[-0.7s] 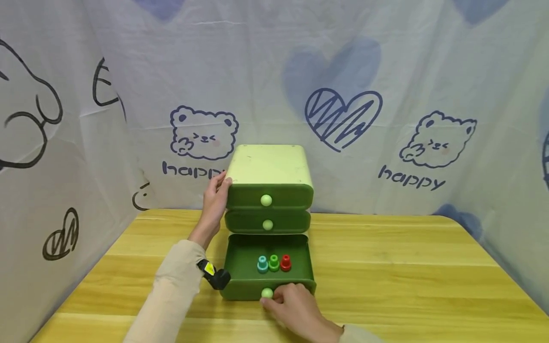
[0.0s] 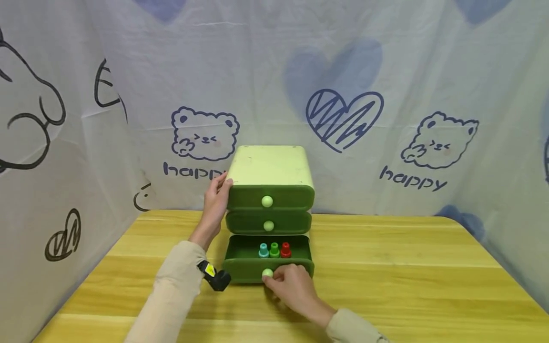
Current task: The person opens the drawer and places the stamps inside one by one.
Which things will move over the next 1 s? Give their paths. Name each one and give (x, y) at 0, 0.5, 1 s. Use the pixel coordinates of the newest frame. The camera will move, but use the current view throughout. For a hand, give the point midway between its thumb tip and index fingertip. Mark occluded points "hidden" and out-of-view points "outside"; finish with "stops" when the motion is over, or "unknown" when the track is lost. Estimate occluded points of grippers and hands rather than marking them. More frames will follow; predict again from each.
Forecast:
green drawer with round knob: (269, 265) (268, 252) (267, 244)
right hand: (264, 276) (265, 262) (266, 252)

